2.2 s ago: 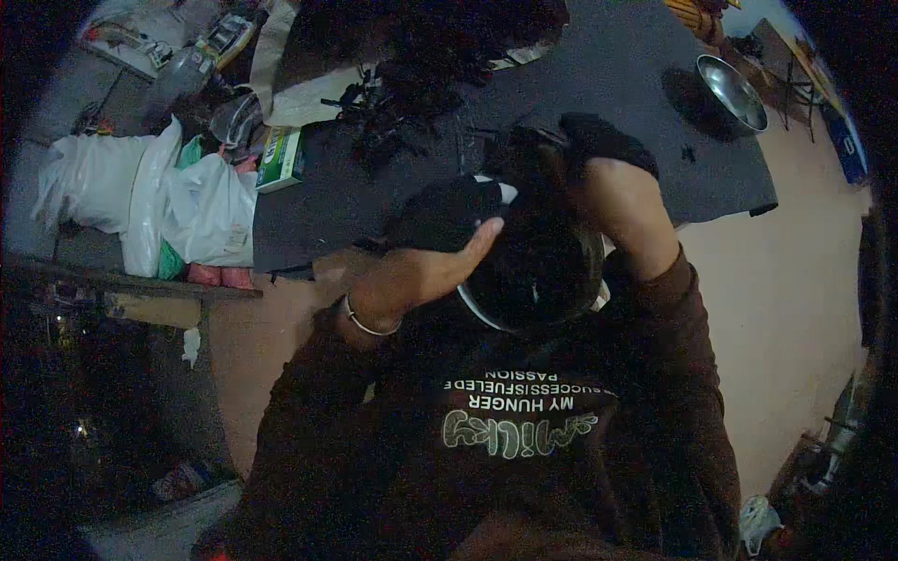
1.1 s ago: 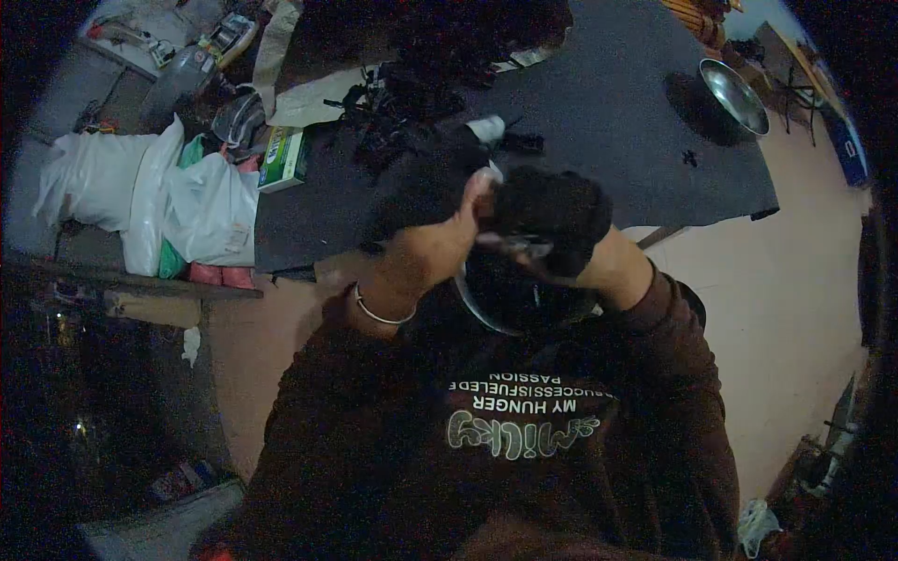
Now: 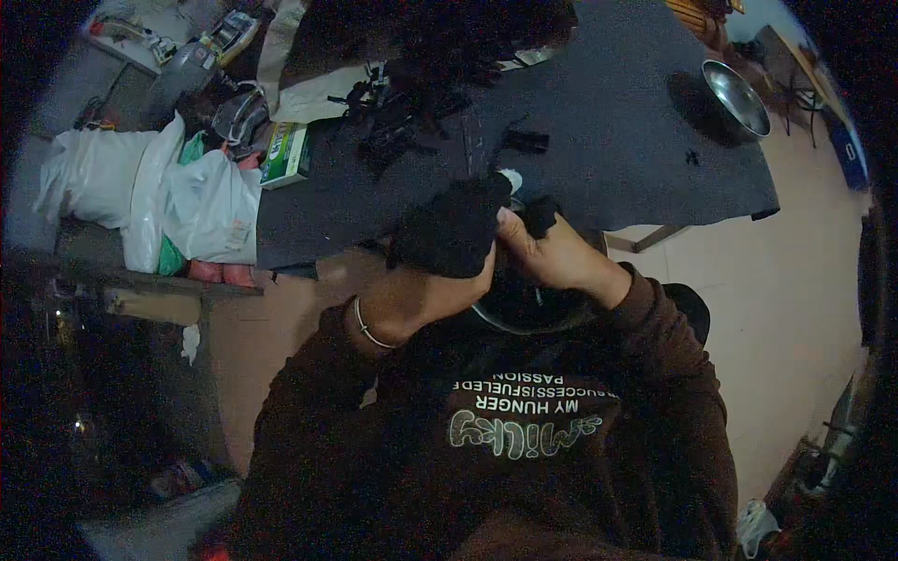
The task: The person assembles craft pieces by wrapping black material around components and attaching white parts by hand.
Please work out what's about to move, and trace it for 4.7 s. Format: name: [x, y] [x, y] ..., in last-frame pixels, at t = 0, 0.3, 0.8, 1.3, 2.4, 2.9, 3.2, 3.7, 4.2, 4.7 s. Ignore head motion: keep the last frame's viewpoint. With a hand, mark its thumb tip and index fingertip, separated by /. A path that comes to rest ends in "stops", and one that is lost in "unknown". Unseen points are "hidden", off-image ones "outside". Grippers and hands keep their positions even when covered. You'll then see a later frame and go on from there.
small metal cutting blade: hidden hidden [538, 194] [522, 193] [542, 138] [527, 177] [550, 179] [521, 175] [520, 187] [543, 182]
black plastic craft piece: hidden hidden [472, 193] [494, 198] hidden hidden hidden hidden hidden hidden
black plastic craft piece: [525, 142] [525, 142] [525, 142] [525, 142] [512, 147] [499, 169] [486, 190] [493, 191] [490, 189] [486, 187]
left hand: [491, 227]/[500, 196] [485, 233]/[492, 202] [461, 220]/[464, 188] [479, 228]/[482, 198] [491, 232]/[489, 212] [495, 213]/[495, 167] [491, 197]/[486, 163] [483, 205]/[482, 181] [497, 214]/[499, 188] [473, 212]/[483, 180]
right hand: [498, 210]/[499, 238] [493, 219]/[494, 244] [519, 221]/[514, 207] [512, 214]/[511, 220] [542, 179]/[555, 174] [523, 216]/[516, 189] [518, 227]/[512, 187] [516, 195]/[527, 208] [503, 201]/[507, 224] [528, 208]/[525, 191]

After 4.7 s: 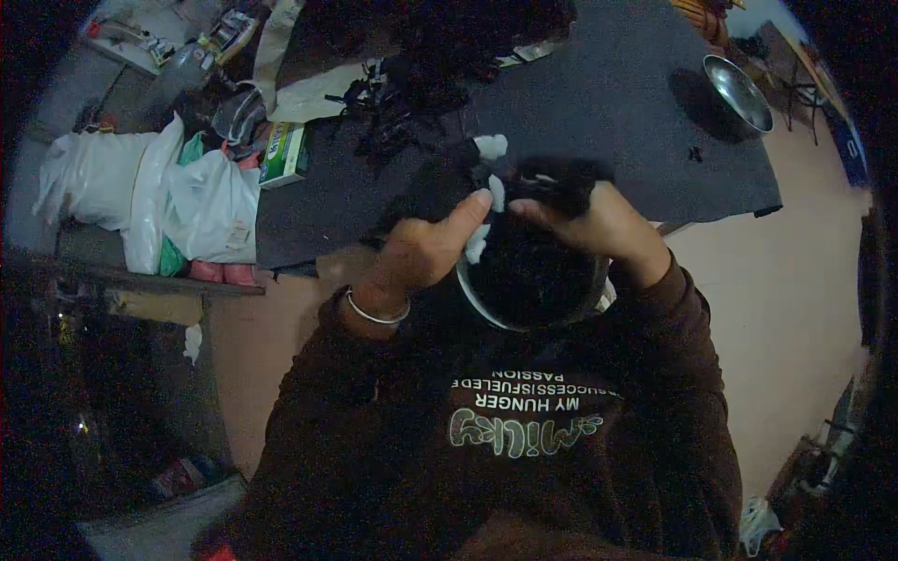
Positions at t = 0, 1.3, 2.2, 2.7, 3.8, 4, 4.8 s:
small metal cutting blade: [543, 180] [568, 180] [538, 178] [539, 166] [569, 166] [562, 154] hidden
left hand: [471, 210]/[481, 178] [494, 243]/[479, 191] [466, 171]/[471, 137] [492, 158]/[481, 135] [512, 195]/[515, 161] [520, 207]/[519, 176] [489, 221]/[496, 190]
right hand: [527, 206]/[525, 189] [554, 205]/[566, 215] [555, 215]/[548, 196] [549, 197]/[547, 178] [519, 189]/[530, 180] [529, 181]/[536, 191] [502, 201]/[490, 219]

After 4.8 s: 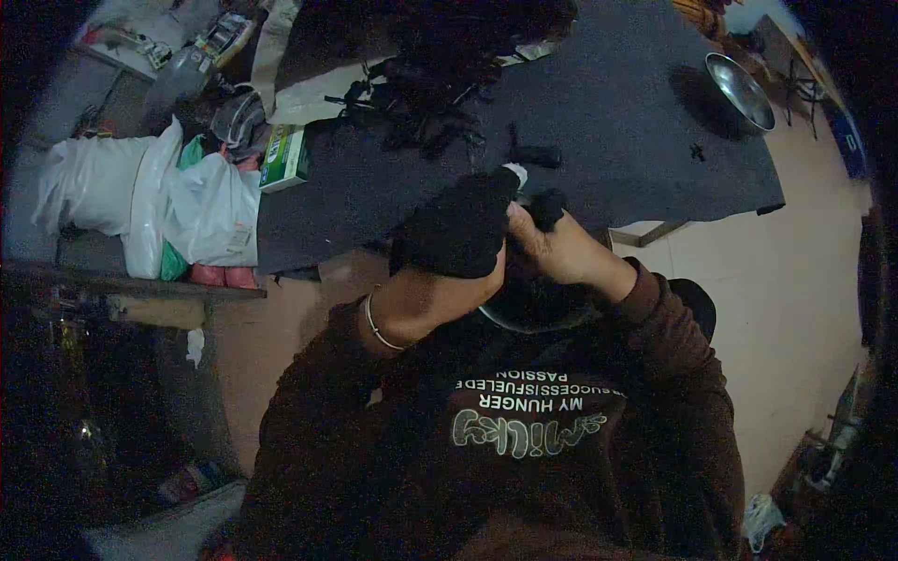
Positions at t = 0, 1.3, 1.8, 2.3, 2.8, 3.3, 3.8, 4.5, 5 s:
small metal cutting blade: hidden [539, 189] [564, 187] [529, 204] [555, 188] [557, 219] [573, 176] [546, 196] [531, 208]
black plastic craft piece: hidden [504, 178] [510, 206] [507, 209] hidden hidden hidden hidden hidden
black plastic craft piece: [535, 156] [535, 156] [535, 156] [535, 156] [535, 156] [517, 176] hidden hidden [483, 185]
left hand: [495, 225]/[502, 194] [485, 209]/[481, 178] [490, 238]/[504, 209] [501, 229]/[504, 198] [504, 244]/[502, 217] [478, 225]/[483, 181] [515, 210]/[514, 186] [511, 217]/[516, 190] [476, 213]/[480, 180]
right hand: [507, 204]/[495, 222] [519, 213]/[510, 215] [524, 224]/[525, 199] [520, 213]/[524, 236] [540, 226]/[536, 223] [553, 202]/[543, 164] [527, 207]/[532, 193] [518, 208]/[520, 235] [523, 229]/[521, 219]

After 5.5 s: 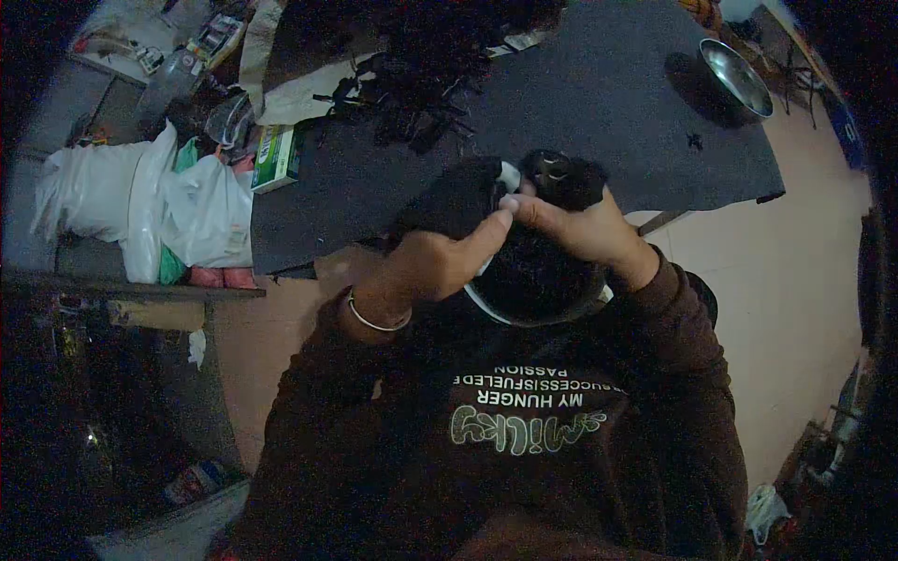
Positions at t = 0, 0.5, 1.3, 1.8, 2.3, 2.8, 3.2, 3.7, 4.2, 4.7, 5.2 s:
small metal cutting blade: [550, 171] [520, 194] [542, 182] [526, 224] [537, 207] [557, 180] [528, 199] [542, 196] [557, 192] [556, 180] [526, 201]
black plastic craft piece: hidden hidden [458, 123] [495, 180] [482, 172] [498, 188] [508, 198] [492, 192] [477, 185] [502, 196] [505, 203]
left hand: [487, 226]/[499, 192] [497, 243]/[505, 215] [456, 151]/[432, 121] [458, 210]/[477, 174] [492, 180]/[487, 139] [511, 228]/[517, 206] [498, 219]/[506, 195] [496, 231]/[499, 203] [459, 213]/[468, 188] [488, 247]/[498, 223] [494, 232]/[503, 206]
right hand: [513, 204]/[521, 200] [508, 203]/[517, 224] [533, 211]/[533, 204] [527, 226]/[512, 203] [508, 233]/[498, 221] [514, 207]/[518, 193] [524, 215]/[538, 229] [503, 212]/[499, 232] [529, 216]/[526, 201] [515, 209]/[519, 203] [518, 221]/[539, 237]

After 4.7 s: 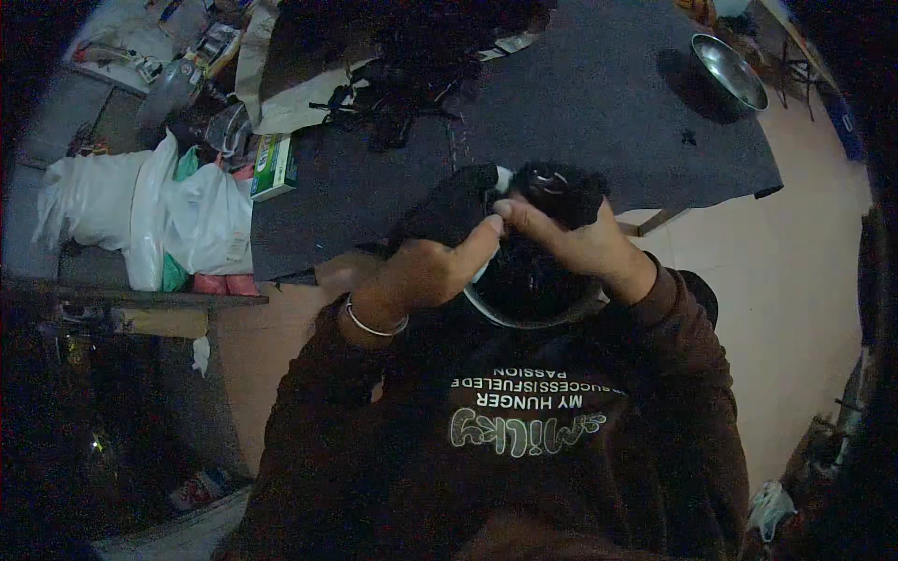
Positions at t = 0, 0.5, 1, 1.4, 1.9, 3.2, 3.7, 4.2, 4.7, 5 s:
small metal cutting blade: [549, 181] [521, 203] [513, 211] [516, 203] [529, 197] [528, 198] [556, 210] [559, 224] [573, 166] [534, 190]
black plastic craft piece: hidden hidden hidden hidden hidden [491, 155] [494, 164] [496, 166] [516, 185] [514, 187]
left hand: [483, 250]/[492, 226] [488, 235]/[497, 209] [480, 238]/[490, 216] [473, 253]/[488, 230] [410, 157]/[397, 164] [483, 170]/[474, 148] [490, 171]/[478, 149] [496, 185]/[489, 178] [511, 215]/[516, 194] [508, 206]/[512, 173]
right hand: [509, 211]/[513, 206] [513, 223]/[535, 239] [499, 226]/[505, 254] [511, 219]/[531, 240] [514, 219]/[528, 224] [528, 200]/[510, 174] [538, 199]/[524, 187] [523, 223]/[510, 210] [534, 184]/[539, 187] [528, 203]/[541, 220]

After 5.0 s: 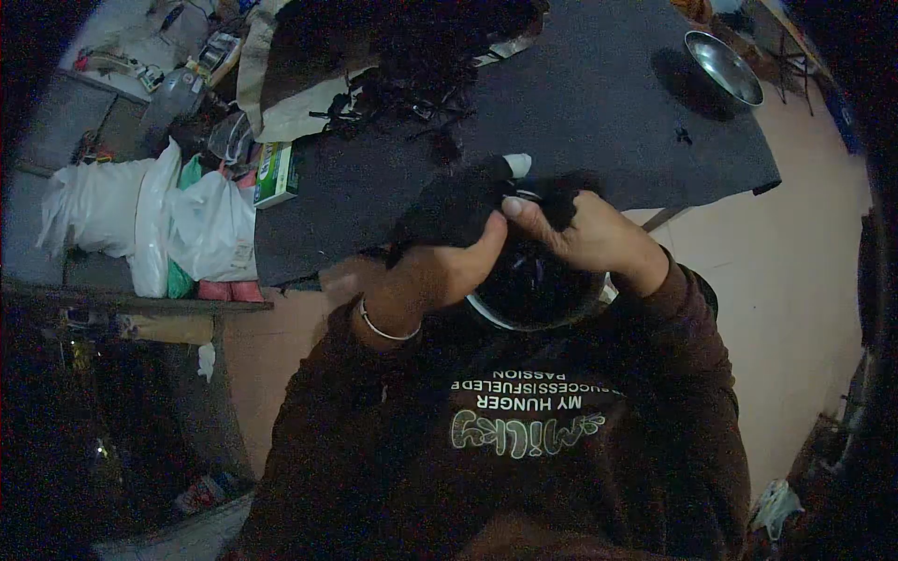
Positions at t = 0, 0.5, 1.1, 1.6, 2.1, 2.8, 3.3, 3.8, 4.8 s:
small metal cutting blade: [528, 194] [534, 193] [542, 193] [532, 182] [537, 181] [544, 180] [556, 164] [529, 182] hidden
black plastic craft piece: [507, 191] [485, 182] [462, 173] [486, 197] hidden hidden hidden hidden hidden
black plastic craft piece: [443, 147] [443, 147] [443, 147] [443, 147] [443, 147] [455, 133] [507, 191] [506, 195] hidden
left hand: [499, 210]/[502, 178] [481, 228]/[493, 198] [459, 213]/[460, 179] [484, 207]/[485, 178] [495, 244]/[488, 211] [448, 166]/[454, 141] [502, 207]/[498, 194] [492, 207]/[497, 167] [491, 226]/[494, 194]
right hand: [520, 206]/[535, 223] [492, 209]/[488, 232] [519, 220]/[513, 202] [511, 208]/[518, 209] [492, 221]/[504, 253] [519, 215]/[522, 205] [516, 190]/[517, 187] [514, 197]/[519, 222] [498, 206]/[499, 237]

